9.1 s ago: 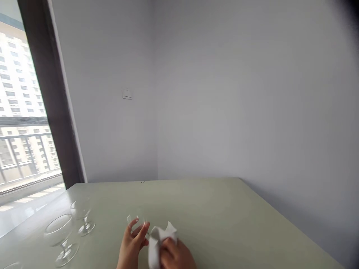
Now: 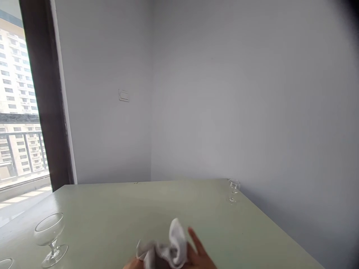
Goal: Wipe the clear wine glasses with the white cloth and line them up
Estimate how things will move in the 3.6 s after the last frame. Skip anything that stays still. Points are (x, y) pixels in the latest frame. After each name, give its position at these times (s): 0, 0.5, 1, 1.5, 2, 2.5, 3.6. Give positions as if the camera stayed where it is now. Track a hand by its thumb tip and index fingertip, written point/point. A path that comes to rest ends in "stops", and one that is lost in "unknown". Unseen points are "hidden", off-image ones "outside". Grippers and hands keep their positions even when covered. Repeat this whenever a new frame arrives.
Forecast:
white cloth: (168, 248) (172, 229) (167, 232) (162, 235) (175, 210) (163, 221) (162, 248)
clear wine glass: hidden (169, 245) (165, 205) (156, 209) (144, 202) (145, 200) (152, 207)
right hand: outside/(169, 258) (181, 216)/(181, 229) unknown

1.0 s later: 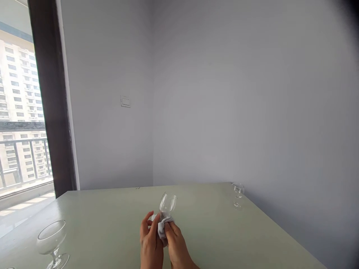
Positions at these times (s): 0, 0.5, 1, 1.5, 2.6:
white cloth: (169, 240) (164, 244) (176, 217) (164, 228) (164, 257)
clear wine glass: (166, 211) (157, 216) (145, 208) (147, 207) (154, 213)
left hand: (156, 227)/(162, 217) (164, 218)/(164, 209) (154, 205)/(151, 206) (156, 208)/(156, 212) (165, 215)/(154, 210)

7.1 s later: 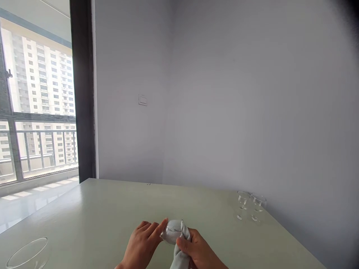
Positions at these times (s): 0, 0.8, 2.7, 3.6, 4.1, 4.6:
white cloth: (179, 242) (181, 244) (206, 211) (176, 224) (183, 227) (169, 224)
clear wine glass: (170, 232) (173, 242) hidden hidden (166, 221) (168, 217)
left hand: (160, 234)/(168, 221) (170, 244)/(169, 256) unknown
right hand: (178, 236)/(172, 237) outside/(183, 260) (214, 220)/(203, 217) (189, 203)/(184, 223) (182, 217)/(181, 227) (163, 235)/(159, 226)

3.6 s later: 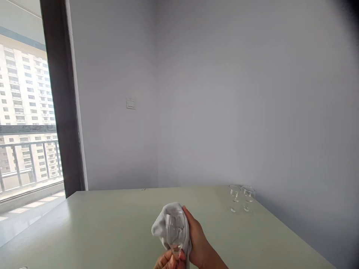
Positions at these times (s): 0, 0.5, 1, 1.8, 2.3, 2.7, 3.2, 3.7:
white cloth: (171, 228) (179, 230) (164, 229) (166, 252) (158, 247) (152, 244) (166, 243) (169, 259)
clear wine glass: hidden (162, 226) (164, 221) (159, 226) (149, 225) (141, 222) (142, 221) (149, 229)
right hand: (183, 205)/(179, 225) (177, 220)/(178, 230) (160, 241)/(154, 232) (162, 235)/(156, 238) unknown

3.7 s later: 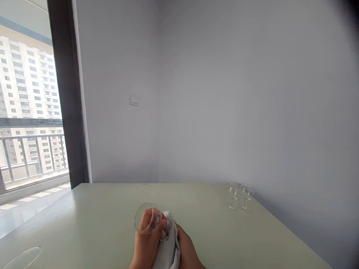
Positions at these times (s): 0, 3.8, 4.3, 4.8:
white cloth: (168, 247) hidden (175, 222) hidden
clear wine glass: (150, 220) (218, 195) stops
clear wine glass: hidden hidden (146, 199) (162, 212)

